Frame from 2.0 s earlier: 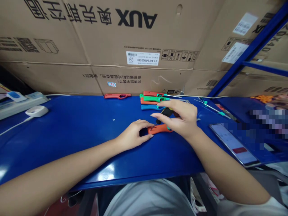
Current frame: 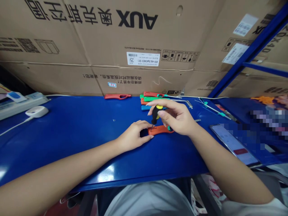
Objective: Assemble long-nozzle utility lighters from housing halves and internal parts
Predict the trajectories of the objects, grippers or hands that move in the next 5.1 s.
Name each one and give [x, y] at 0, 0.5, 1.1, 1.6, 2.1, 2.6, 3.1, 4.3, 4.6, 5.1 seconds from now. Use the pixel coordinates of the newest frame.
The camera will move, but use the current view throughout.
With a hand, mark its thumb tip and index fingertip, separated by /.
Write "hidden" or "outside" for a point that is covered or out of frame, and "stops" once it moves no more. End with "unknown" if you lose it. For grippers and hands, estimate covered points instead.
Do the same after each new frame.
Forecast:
black and yellow screwdriver: [155, 115] [159, 115] [161, 113] [156, 113] [159, 115] [156, 114] [177, 100] [168, 106] [167, 108] [166, 110]
blue utility lighter: [146, 108] [146, 108] [146, 108] [146, 108] [146, 108] [146, 108] [146, 108] [156, 119] stops
orange utility lighter: [145, 103] [145, 103] [145, 103] [145, 103] [145, 103] [145, 103] [145, 103] [154, 106] [153, 112] [153, 114]
left hand: [153, 136]/[156, 128] [153, 136]/[156, 128] [153, 136]/[156, 129] [153, 136]/[156, 128] [153, 136]/[156, 128] [154, 136]/[156, 128] [148, 136]/[153, 126] [145, 122]/[146, 117] [143, 120]/[142, 110] [143, 121]/[142, 108]
right hand: [157, 112]/[148, 104] [156, 111]/[150, 103] [156, 113]/[151, 102] [157, 113]/[146, 102] [154, 115]/[149, 105] [156, 113]/[148, 106] [174, 91]/[170, 86] [161, 107]/[161, 106] [160, 113]/[162, 110] [160, 114]/[161, 112]

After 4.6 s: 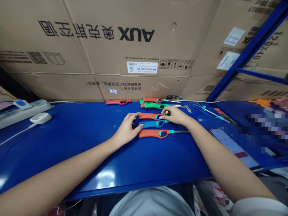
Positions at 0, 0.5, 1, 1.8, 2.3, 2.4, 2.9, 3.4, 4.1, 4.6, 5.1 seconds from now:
black and yellow screwdriver: [166, 112] [165, 114] [161, 105] [165, 100] [174, 108] [174, 111] [165, 130] [133, 104] [128, 116] [137, 106] [165, 109]
orange utility lighter: [157, 133] [157, 133] [157, 133] [157, 133] [160, 121] [160, 119] [151, 119] stops
blue utility lighter: [155, 124] [155, 126] [156, 124] [154, 125] [159, 115] [158, 115] [150, 114] stops
orange utility lighter: [152, 116] [153, 118] [153, 117] [153, 115] [151, 113] [151, 112] [148, 109] stops
green utility lighter: [155, 106] [155, 106] [154, 104] [157, 93] [162, 107] [163, 110] [156, 133] [151, 134] [145, 137] [151, 134] [157, 132]
left hand: [143, 124]/[142, 115] [143, 126]/[142, 113] [143, 124]/[142, 115] [149, 114]/[143, 104] [159, 123]/[156, 110] [159, 122]/[156, 110] [135, 120]/[132, 105] [146, 139]/[149, 132] [145, 141]/[148, 137] [146, 141]/[150, 132] [147, 129]/[145, 123]
right hand: [160, 117]/[162, 115] [159, 119]/[160, 117] [157, 110]/[158, 103] [159, 100]/[161, 93] [167, 112]/[164, 104] [169, 113]/[166, 106] [163, 142]/[157, 133] [120, 103]/[125, 109] [118, 113]/[122, 116] [139, 93]/[138, 103] [173, 94]/[168, 105]

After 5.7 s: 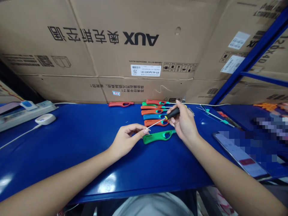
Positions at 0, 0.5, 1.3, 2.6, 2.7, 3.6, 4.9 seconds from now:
black and yellow screwdriver: [170, 115] [170, 119] [159, 121] [155, 123] [159, 125] [159, 123] [154, 124]
left hand: [149, 131]/[149, 132] [155, 146]/[154, 147] [148, 143]/[152, 134] [149, 145]/[153, 136] [151, 146]/[154, 136] stops
right hand: [176, 100]/[173, 110] [166, 114]/[168, 102] [155, 126]/[158, 108] [153, 126]/[147, 109] [152, 127]/[148, 110] [153, 125]/[150, 110] [153, 123]/[146, 111]

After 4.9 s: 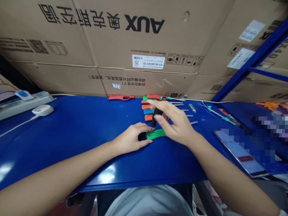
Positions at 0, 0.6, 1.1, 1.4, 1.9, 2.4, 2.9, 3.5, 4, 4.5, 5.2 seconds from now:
black and yellow screwdriver: [156, 118] [158, 116] [159, 115] [158, 116] [162, 119] [154, 123] [160, 115] [156, 116] [155, 117] [203, 85] [203, 112]
green utility lighter: [160, 133] [161, 133] [162, 132] [160, 133] [160, 133] [156, 135] [162, 132] [160, 133] [161, 133] [159, 136] [158, 101]
left hand: [152, 141]/[155, 132] [152, 141]/[155, 132] [152, 141]/[156, 132] [152, 141]/[155, 132] [152, 141]/[155, 133] [153, 141]/[153, 135] [152, 141]/[155, 132] [152, 142]/[155, 132] [153, 142]/[156, 132] [145, 143]/[150, 137] [152, 103]/[153, 102]
right hand: [155, 117]/[148, 104] [160, 112]/[153, 103] [160, 110]/[152, 102] [161, 113]/[149, 103] [156, 118]/[156, 113] [151, 121]/[140, 113] [155, 115]/[154, 106] [154, 115]/[150, 107] [156, 120]/[147, 111] [197, 93]/[212, 93] [202, 120]/[199, 117]

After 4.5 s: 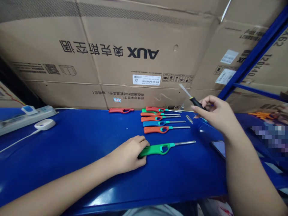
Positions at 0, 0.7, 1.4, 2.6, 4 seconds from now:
black and yellow screwdriver: [195, 101] [200, 124] [202, 129] stops
green utility lighter: [159, 149] [156, 114] [154, 112] stops
red lighter housing half: [121, 110] [121, 110] [127, 109] [157, 141] [156, 152]
left hand: [145, 157]/[150, 150] [151, 116]/[152, 114] [124, 111]/[123, 108] [149, 147]/[151, 134] [144, 148]/[146, 146]
right hand: [190, 108]/[204, 107] [200, 131]/[197, 128] [167, 133]/[163, 129] [164, 138]/[166, 139] [204, 122]/[205, 121]

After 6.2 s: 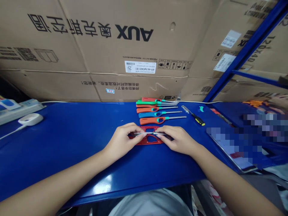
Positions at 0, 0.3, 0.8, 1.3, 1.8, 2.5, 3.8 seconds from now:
left hand: [145, 134]/[145, 136] [148, 136]/[146, 135] [145, 136]/[146, 134] [145, 138]/[148, 137] [146, 138]/[148, 139] [147, 141]/[147, 140] [144, 139]/[144, 141]
right hand: [159, 137]/[155, 134] [159, 136]/[156, 134] [159, 136]/[154, 134] [158, 137]/[155, 136] [157, 139]/[154, 139] [156, 139]/[156, 140] [155, 137]/[155, 137]

